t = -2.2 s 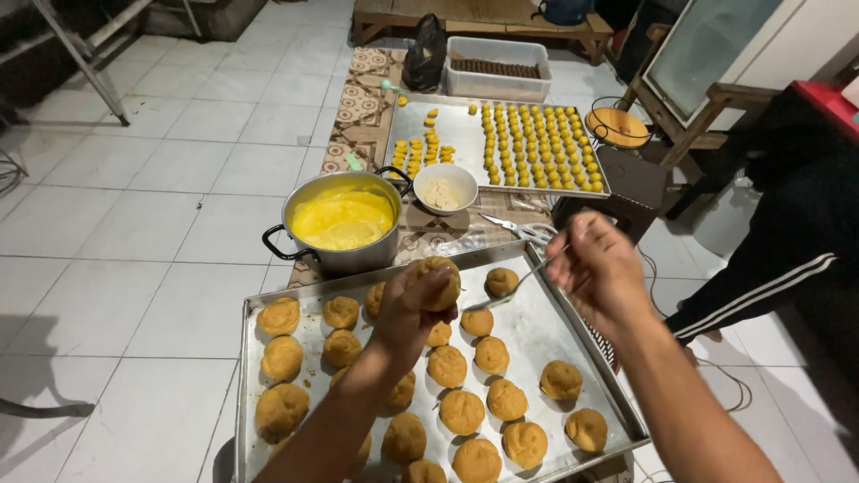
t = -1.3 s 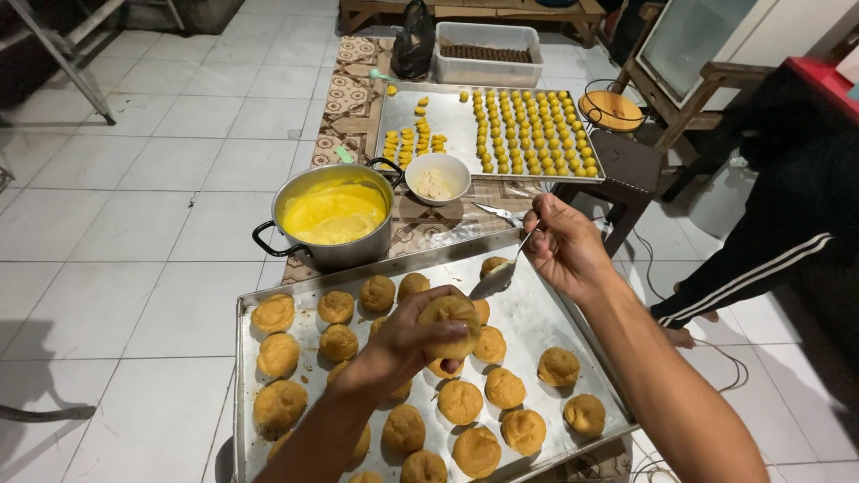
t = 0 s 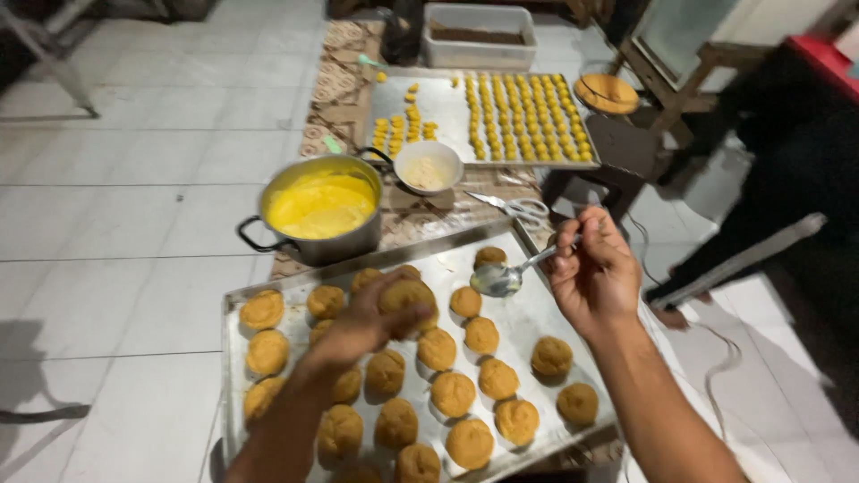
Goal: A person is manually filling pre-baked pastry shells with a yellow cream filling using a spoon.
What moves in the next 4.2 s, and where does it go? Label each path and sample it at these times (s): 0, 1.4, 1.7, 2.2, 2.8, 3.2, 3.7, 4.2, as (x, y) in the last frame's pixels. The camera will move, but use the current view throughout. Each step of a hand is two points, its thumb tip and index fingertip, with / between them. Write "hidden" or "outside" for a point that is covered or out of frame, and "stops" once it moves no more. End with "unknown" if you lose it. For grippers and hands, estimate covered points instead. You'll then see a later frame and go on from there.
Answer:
metal spoon: (530, 263) (658, 398) (663, 409) (597, 367) (487, 338) (409, 232) (327, 180) (315, 193)
golden pastry puff: (407, 306) hidden hidden (448, 277) stops
golden pastry puff: (490, 258) (505, 257) (509, 254) (486, 284) (405, 323) (287, 284) (211, 199) (214, 203)
left hand: (426, 312)/(419, 284) (497, 269)/(502, 231) (507, 271)/(497, 253) (463, 278)/(475, 273) (390, 315)/(402, 302) (281, 286)/(294, 262) (212, 209)/(208, 197) (215, 219)/(212, 204)
right hand: (593, 224)/(585, 220) (708, 398)/(708, 396) (713, 412)/(714, 411) (658, 370)/(656, 364) (568, 366)/(562, 358) (451, 223)/(441, 223) (349, 170)/(340, 170) (330, 186)/(322, 187)

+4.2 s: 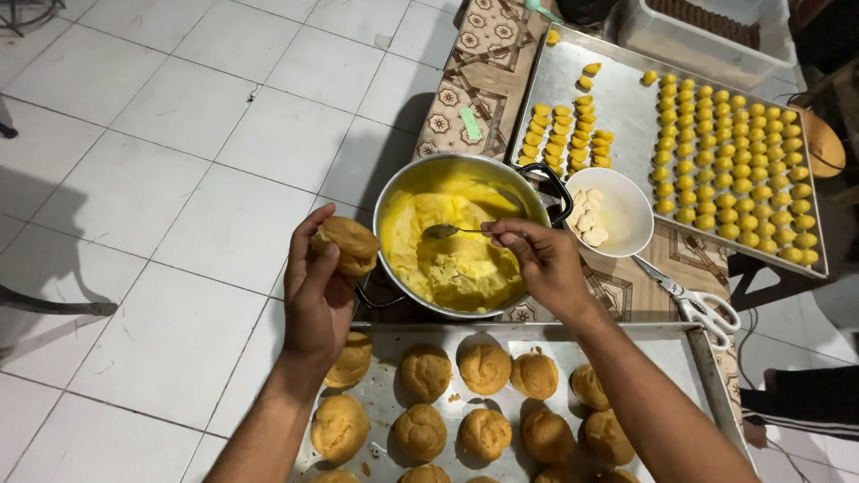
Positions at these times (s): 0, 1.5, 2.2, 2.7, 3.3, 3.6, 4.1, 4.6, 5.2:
metal spoon: (472, 232) (467, 265) (480, 264) (483, 265) (509, 261) (541, 257) (548, 271) (498, 246) (492, 265)
golden pastry puff: (346, 246) (351, 253) (352, 255) (354, 254) (361, 252) (406, 271) (398, 245) (400, 269) (402, 269)
left hand: (331, 247)/(326, 210) (340, 257)/(333, 216) (340, 258)/(333, 217) (342, 255)/(335, 214) (353, 248)/(344, 212) (392, 256)/(391, 242) (384, 226)/(383, 222) (382, 262)/(385, 237) (385, 262)/(388, 234)
right hand: (499, 231)/(487, 228) (498, 244)/(484, 244) (500, 250)/(490, 247) (519, 237)/(506, 237) (551, 239)/(541, 235) (598, 250)/(588, 240) (606, 257)/(598, 250) (514, 228)/(507, 224) (509, 238)/(501, 240)

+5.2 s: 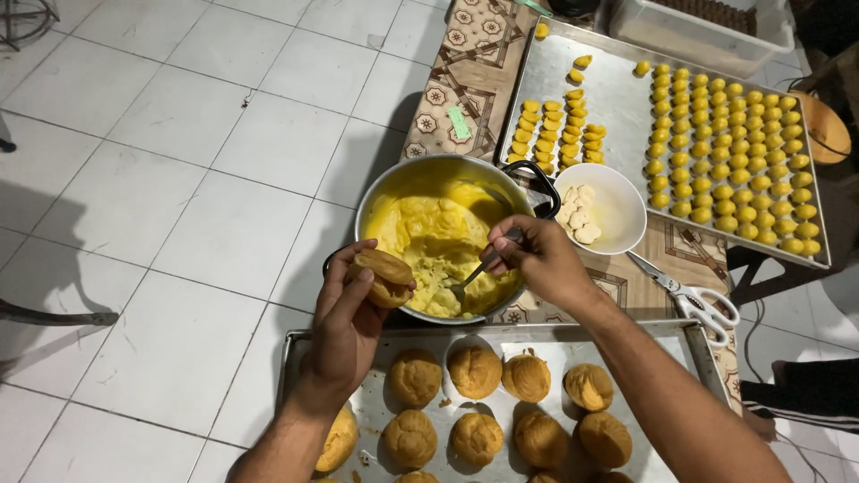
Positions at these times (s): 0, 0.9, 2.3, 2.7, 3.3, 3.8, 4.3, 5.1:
metal spoon: (478, 270) (532, 272) outside outside outside outside outside outside
golden pastry puff: (383, 278) (396, 292) outside outside outside outside outside outside
left hand: (364, 272)/(368, 243) (370, 273)/(381, 266) outside outside outside outside outside outside
right hand: (494, 242)/(487, 244) (592, 250)/(585, 244) outside outside outside unknown

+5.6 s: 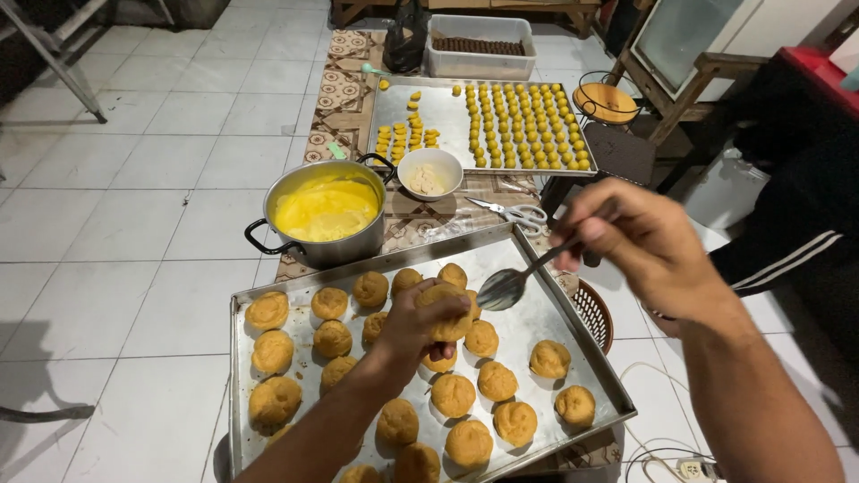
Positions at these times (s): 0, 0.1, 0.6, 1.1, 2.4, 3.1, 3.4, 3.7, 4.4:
metal spoon: (537, 264) (547, 262) (514, 279) (607, 332) (681, 420) (661, 411) (654, 411) (656, 413) hidden
golden pastry puff: (444, 311) (440, 313) (437, 313) (449, 297) (527, 313) (526, 323) stops
golden pastry puff: (549, 360) (549, 360) (549, 360) (549, 360) (549, 360) (549, 360) (557, 361) (560, 359) (520, 340)
left hand: (470, 297)/(462, 304) (465, 298)/(454, 303) (453, 288)/(442, 303) (473, 291)/(454, 287) (532, 318)/(534, 301) (539, 325)/(546, 296) (531, 367)/(569, 361) (551, 370)/(574, 348) (526, 350)/(517, 318)
right hand: (583, 230)/(567, 234) (600, 221)/(584, 222) (563, 289)/(540, 285) (691, 341)/(672, 334) (749, 421)/(734, 418) (730, 411)/(716, 408) (722, 412)/(709, 410) (725, 412)/(712, 411) (530, 374)/(532, 322)

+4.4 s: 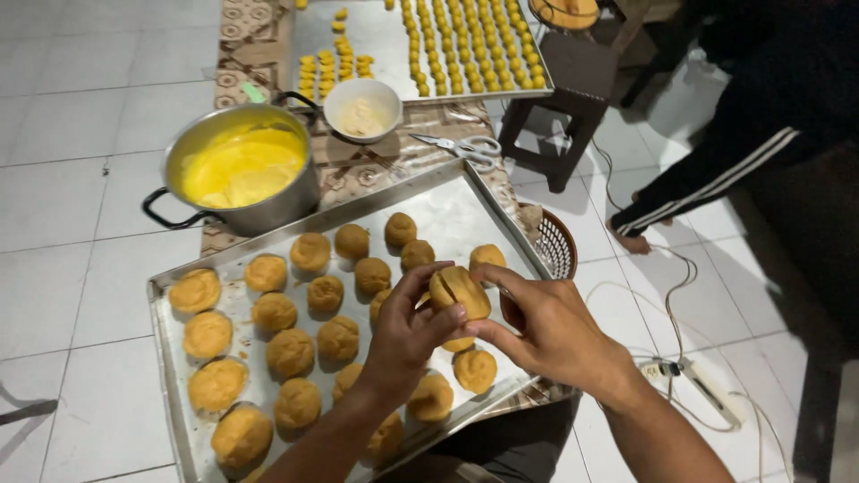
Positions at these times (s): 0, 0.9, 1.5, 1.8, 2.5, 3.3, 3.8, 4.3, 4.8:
metal spoon: hidden (349, 187) (259, 138) (276, 151) (269, 152) (279, 161) (287, 150) (286, 129) (266, 105)
golden pastry puff: (458, 295) (257, 244) (132, 181) (146, 184) (178, 178) (161, 176) (149, 170) (182, 160) (244, 169)
left hand: (462, 307)/(456, 269) (224, 240)/(248, 215) (107, 169)/(108, 170) (149, 174)/(122, 168) (190, 170)/(157, 153) (156, 164)/(141, 160) (127, 150)/(140, 154) (145, 137)/(172, 154) (202, 140)/(251, 158)
right hand: (469, 332)/(471, 273) (359, 143)/(341, 133) (282, 118)/(275, 120) (297, 124)/(293, 126) (290, 135)/(288, 140) (283, 131)/(281, 132) (297, 112)/(295, 108) (307, 97)/(309, 91) (299, 65)/(304, 58)

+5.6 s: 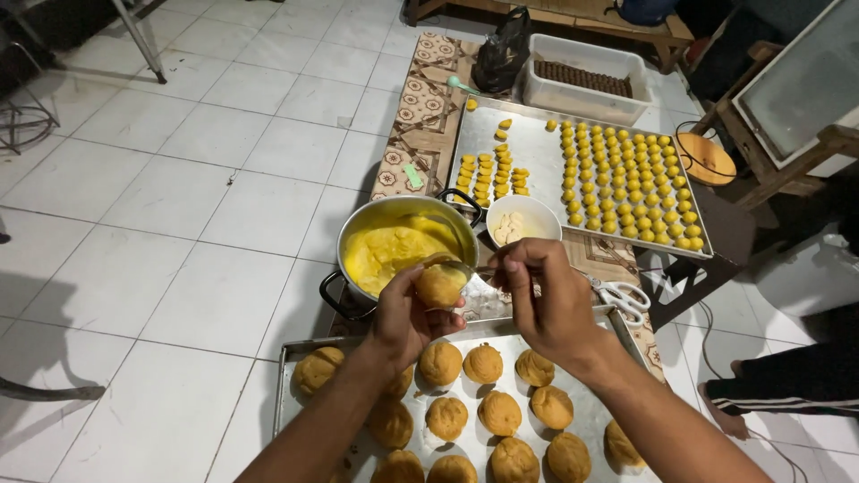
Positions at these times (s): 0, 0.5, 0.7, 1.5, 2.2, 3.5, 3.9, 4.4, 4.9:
metal spoon: (481, 270) (542, 279) (545, 300) (549, 341) (562, 351) (439, 247) (428, 246) (441, 246) (448, 259)
golden pastry puff: (440, 283) (469, 300) (470, 320) (475, 343) (483, 355) (391, 314) (372, 267) (376, 278) (375, 278)
left hand: (421, 262)/(450, 278) (466, 309)/(467, 302) (476, 311)/(477, 307) (490, 328)/(486, 330) (511, 335)/(495, 338) (384, 298)/(402, 300) (366, 254)/(375, 259) (371, 265)/(378, 269) (368, 266)/(379, 264)
right hand: (514, 259)/(512, 263) (587, 250)/(588, 247) (588, 272)/(590, 265) (572, 309)/(567, 301) (588, 315)/(582, 308) (452, 227)/(447, 233) (446, 234)/(440, 238) (453, 236)/(449, 239) (457, 242)/(453, 239)

